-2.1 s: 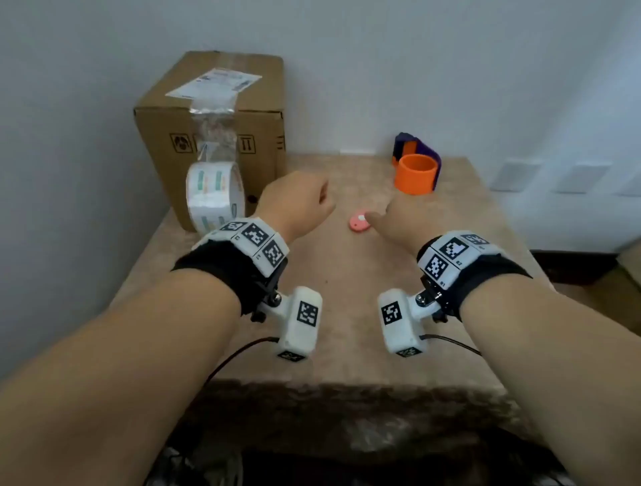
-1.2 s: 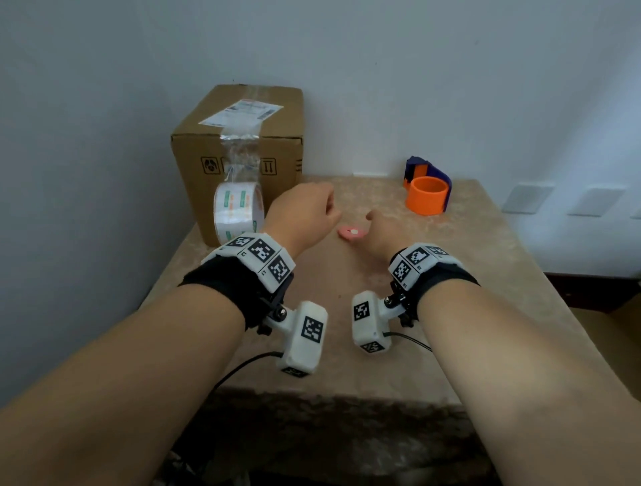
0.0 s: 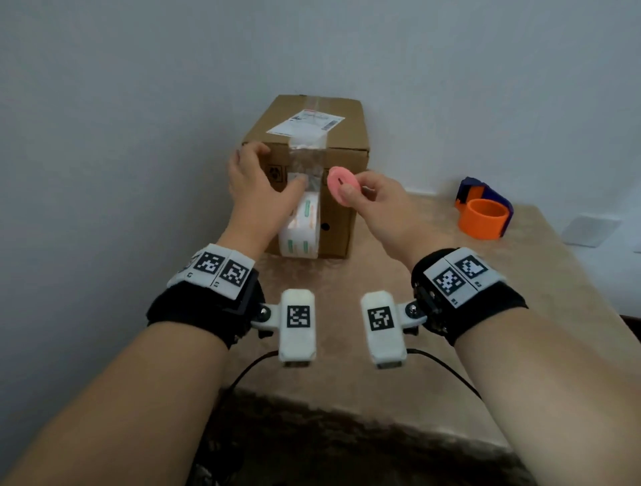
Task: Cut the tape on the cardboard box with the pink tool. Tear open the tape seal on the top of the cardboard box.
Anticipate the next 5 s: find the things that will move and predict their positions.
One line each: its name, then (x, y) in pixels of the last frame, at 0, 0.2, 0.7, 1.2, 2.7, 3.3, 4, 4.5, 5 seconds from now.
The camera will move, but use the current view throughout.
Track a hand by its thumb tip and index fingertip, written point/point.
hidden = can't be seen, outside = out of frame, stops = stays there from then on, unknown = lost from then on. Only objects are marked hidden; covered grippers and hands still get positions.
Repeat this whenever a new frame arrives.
pink oval cutter: (343, 185) (373, 181) (435, 189) (410, 199) (385, 202) (384, 204) (395, 210) (434, 204) (504, 268)
roll of clear tape: (301, 224) (301, 224) (301, 224) (377, 250) (379, 255) (383, 264) (382, 264) (345, 260) (480, 308)
brown cardboard box: (309, 170) (338, 176) (387, 192) (378, 189) stops
left hand: (302, 178)/(273, 154) (326, 186)/(302, 166) (363, 178)/(351, 180) (368, 200)/(358, 208) (369, 208)/(373, 219) (367, 212)/(367, 219) (361, 212)/(363, 219) (341, 207)/(342, 211) (463, 276)/(468, 271)
right hand: (338, 185)/(334, 185) (368, 182)/(365, 184) (435, 190)/(428, 179) (402, 194)/(398, 186) (376, 202)/(363, 196) (376, 205)/(364, 197) (391, 205)/(382, 200) (430, 203)/(424, 192) (502, 264)/(502, 257)

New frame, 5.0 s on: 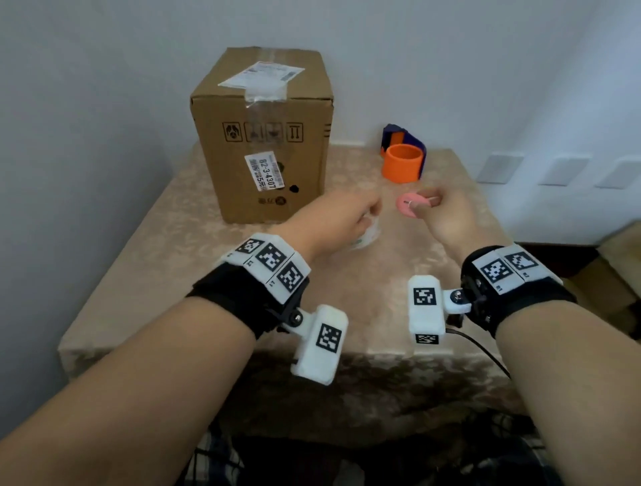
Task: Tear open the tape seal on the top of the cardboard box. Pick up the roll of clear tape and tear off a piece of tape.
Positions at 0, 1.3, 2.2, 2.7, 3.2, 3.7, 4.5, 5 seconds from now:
pink oval cutter: (413, 204) hidden hidden hidden hidden hidden hidden (419, 223)
roll of clear tape: (367, 233) (311, 186) stops
brown cardboard box: (266, 135) (267, 134) (268, 135) (268, 137) (269, 136) (257, 138) (211, 122) (201, 123)
left hand: (370, 213)/(377, 209) (257, 86)/(260, 103) (269, 142)/(253, 99) (283, 153)/(272, 105) (287, 124)/(271, 111) (263, 109)/(251, 119) (203, 84)/(201, 74) (347, 156)/(351, 148)
right hand: (412, 200)/(413, 195) (294, 140)/(286, 95) (275, 168)/(290, 100) (283, 161)/(289, 105) (290, 147)/(291, 104) (286, 131)/(285, 99) (259, 116)/(254, 69) (387, 169)/(385, 150)

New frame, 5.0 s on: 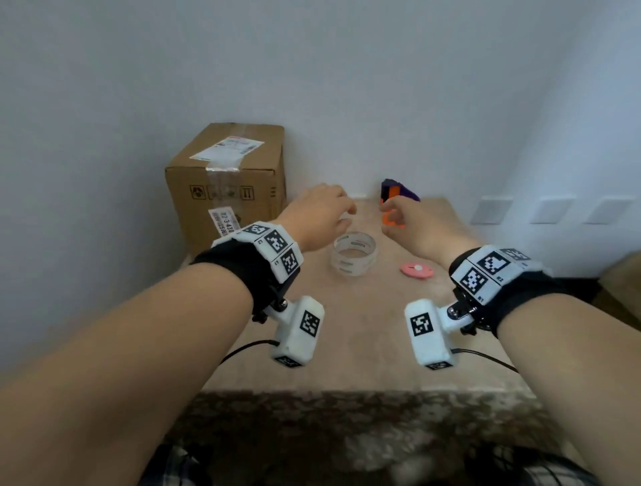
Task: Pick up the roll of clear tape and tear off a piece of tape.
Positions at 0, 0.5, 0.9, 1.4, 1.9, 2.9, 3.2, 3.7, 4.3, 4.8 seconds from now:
roll of clear tape: (354, 253) (355, 256) (343, 239) (333, 249) (331, 250) (332, 260) (330, 261) (323, 265) stops
left hand: (351, 216)/(354, 209) (350, 260)/(348, 268) (332, 239)/(340, 241) (336, 237)/(338, 242) (333, 241)/(326, 243) (334, 242)/(335, 235) (333, 242)/(334, 238) (328, 242)/(338, 247) (334, 247)/(338, 253) (333, 244)/(336, 248)
right hand: (385, 225)/(383, 209) (354, 275)/(376, 228) (332, 254)/(347, 215) (346, 233)/(345, 230) (347, 230)/(347, 233) (349, 229)/(345, 218) (348, 239)/(349, 229) (349, 240)/(345, 244) (345, 240)/(339, 238) (342, 240)/(340, 236)

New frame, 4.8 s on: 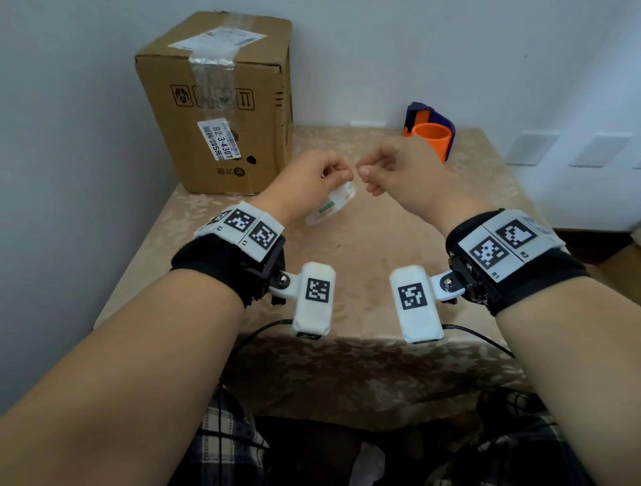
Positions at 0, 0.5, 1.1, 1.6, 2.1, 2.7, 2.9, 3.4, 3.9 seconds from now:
pink oval cutter: hidden hidden hidden hidden (437, 209) (437, 209) (443, 211) (392, 176) (380, 152)
roll of clear tape: (333, 203) (333, 203) (334, 198) (353, 177) (365, 145) (314, 131) (326, 131) stops
left hand: (350, 171)/(353, 177) (344, 171)/(346, 170) (343, 168)/(346, 167) (357, 174)/(356, 151) (367, 144)/(369, 128) (351, 144)/(350, 130) (358, 151)/(357, 143) (330, 168)/(335, 158) (332, 153)/(332, 150)
right hand: (362, 166)/(359, 161) (363, 163)/(358, 160) (355, 162)/(346, 156) (373, 159)/(366, 162) (376, 139)/(377, 140) (418, 155)/(415, 151) (435, 200)/(445, 201) (392, 176)/(411, 185) (372, 152)/(388, 159)

